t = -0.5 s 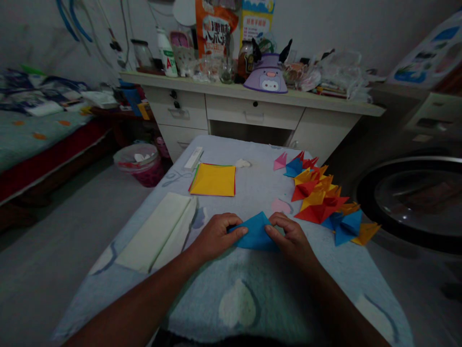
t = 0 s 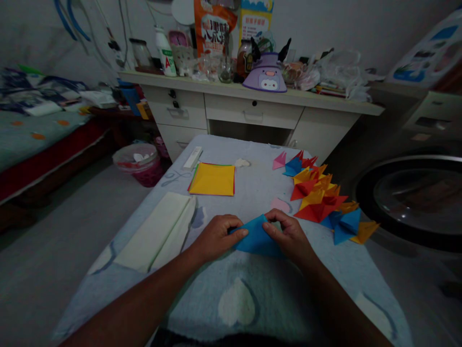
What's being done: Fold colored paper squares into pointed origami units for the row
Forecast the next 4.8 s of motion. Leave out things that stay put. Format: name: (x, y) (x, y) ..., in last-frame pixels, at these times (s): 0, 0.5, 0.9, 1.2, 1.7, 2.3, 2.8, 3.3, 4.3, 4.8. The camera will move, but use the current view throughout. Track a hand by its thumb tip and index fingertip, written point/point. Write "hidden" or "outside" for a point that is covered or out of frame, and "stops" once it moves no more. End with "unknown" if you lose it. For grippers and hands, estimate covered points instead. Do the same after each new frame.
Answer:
blue origami paper sheet: (257, 237) (258, 238) (256, 235) (251, 222) (249, 221) stops
left hand: (248, 232)/(244, 240) (248, 233)/(244, 240) (245, 227)/(240, 235) (239, 217)/(236, 226) (236, 219)/(234, 219) (234, 222)/(234, 206) (225, 232)/(229, 207) (213, 233)/(227, 212) (220, 243)/(228, 211) (232, 234)/(232, 222)
right hand: (264, 224)/(264, 226) (265, 221)/(266, 227) (265, 223)/(266, 225) (263, 227)/(265, 222) (266, 223)/(265, 218) (250, 243)/(240, 236) (249, 250)/(244, 236) (278, 252)/(270, 236) (278, 232)/(275, 218) (266, 223)/(260, 212)

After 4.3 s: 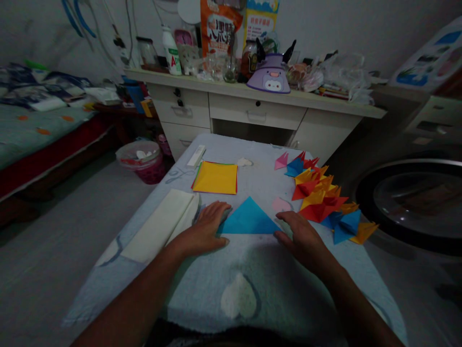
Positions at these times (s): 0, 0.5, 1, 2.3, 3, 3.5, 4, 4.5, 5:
left hand: (223, 240)/(231, 209) (234, 231)/(235, 220) (228, 222)/(238, 212) (220, 221)/(228, 215) (231, 226)/(235, 225) (235, 219)/(234, 214) (238, 215)/(235, 213) (239, 220)/(241, 216) (243, 223)/(238, 229)
right hand: (279, 230)/(276, 217) (267, 221)/(262, 211) (275, 224)/(264, 224) (271, 234)/(263, 226) (267, 228)/(259, 226) (267, 223)/(266, 214) (267, 223)/(266, 210) (266, 223)/(268, 203) (267, 222)/(267, 227)

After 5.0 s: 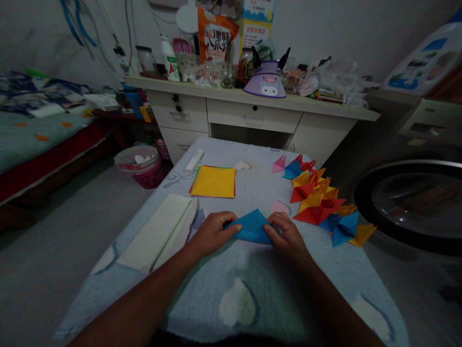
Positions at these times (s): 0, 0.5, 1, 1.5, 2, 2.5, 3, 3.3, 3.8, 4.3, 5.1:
blue origami paper sheet: (253, 227) (253, 238) (258, 247) (258, 247) (258, 247) (257, 246) (258, 245) (256, 241) (252, 229) (246, 225) (245, 227)
left hand: (241, 227)/(237, 233) (240, 233)/(235, 239) (244, 240)/(238, 246) (245, 240)/(241, 246) (244, 240)/(240, 245) (244, 236)/(238, 243) (244, 236)/(238, 243) (242, 232)/(237, 240) (238, 223)/(232, 231) (235, 223)/(232, 230) (233, 223)/(231, 224)
right hand: (265, 226)/(265, 231) (263, 234)/(266, 238) (260, 229)/(263, 233) (260, 228)/(263, 232) (260, 228)/(263, 233) (262, 227)/(266, 232) (261, 226)/(265, 231) (262, 230)/(262, 228) (263, 230)/(264, 221) (254, 233)/(250, 224) (245, 244)/(243, 225)

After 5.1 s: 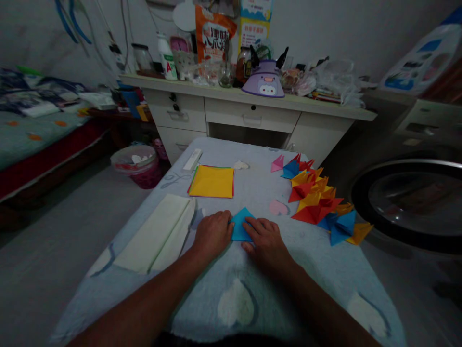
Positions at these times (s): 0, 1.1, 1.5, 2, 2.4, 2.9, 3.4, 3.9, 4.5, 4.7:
left hand: (231, 223)/(229, 224) (231, 265)/(233, 245) (217, 264)/(214, 249) (234, 264)/(232, 244) (222, 267)/(218, 250) (216, 261)/(210, 251) (214, 255)/(208, 249) (240, 240)/(236, 209) (236, 241)/(237, 221) (236, 238)/(236, 222)
right hand: (243, 244)/(242, 225) (245, 235)/(242, 223) (245, 235)/(243, 222) (236, 234)/(242, 221) (257, 236)/(255, 211) (281, 238)/(279, 214) (288, 237)/(286, 215) (264, 224)/(262, 211) (265, 230)/(262, 215) (266, 232)/(262, 223)

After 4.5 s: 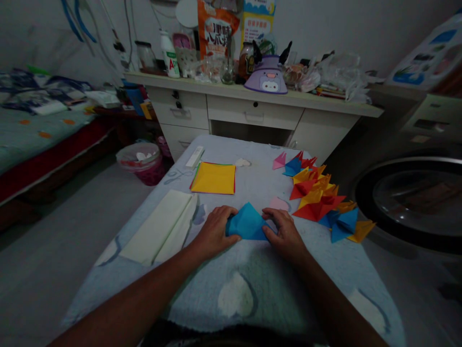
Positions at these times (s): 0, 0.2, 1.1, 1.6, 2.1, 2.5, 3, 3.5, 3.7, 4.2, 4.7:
blue origami paper sheet: (248, 224) (248, 223) (252, 211) (253, 211) (252, 214) (248, 217) (248, 216) stops
left hand: (238, 237)/(238, 216) (237, 233)/(237, 218) (227, 217)/(236, 219) (222, 228)/(243, 216) (240, 231)/(238, 234) (230, 241)/(233, 241) (232, 239)/(231, 240) (232, 234)/(228, 236) (231, 234)/(227, 237) (230, 235)/(227, 237) (235, 238)/(246, 234)
right hand: (265, 226)/(263, 212) (267, 228)/(263, 219) (272, 229)/(260, 219) (270, 233)/(262, 229) (268, 240)/(258, 229) (268, 246)/(258, 239) (263, 233)/(261, 231) (259, 225)/(265, 226) (260, 224)/(266, 226) (259, 222)/(266, 225) (260, 223)/(264, 214)

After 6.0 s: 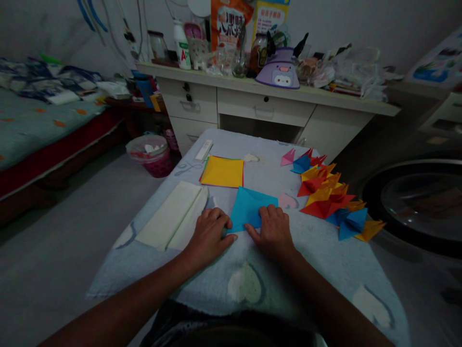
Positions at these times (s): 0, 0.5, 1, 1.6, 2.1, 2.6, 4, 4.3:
left hand: (233, 236)/(230, 229) (232, 230)/(229, 231) (228, 233)/(237, 226) (236, 239)/(240, 234) (231, 240)/(232, 239) (229, 240)/(230, 241) (256, 226)/(261, 226) (256, 229)/(255, 231)
right hand: (248, 224)/(259, 217) (249, 224)/(250, 220) (242, 227)/(250, 217) (248, 225)/(250, 217) (247, 227)/(253, 215) (265, 221)/(272, 206) (276, 206)/(272, 193) (279, 207)/(277, 194)

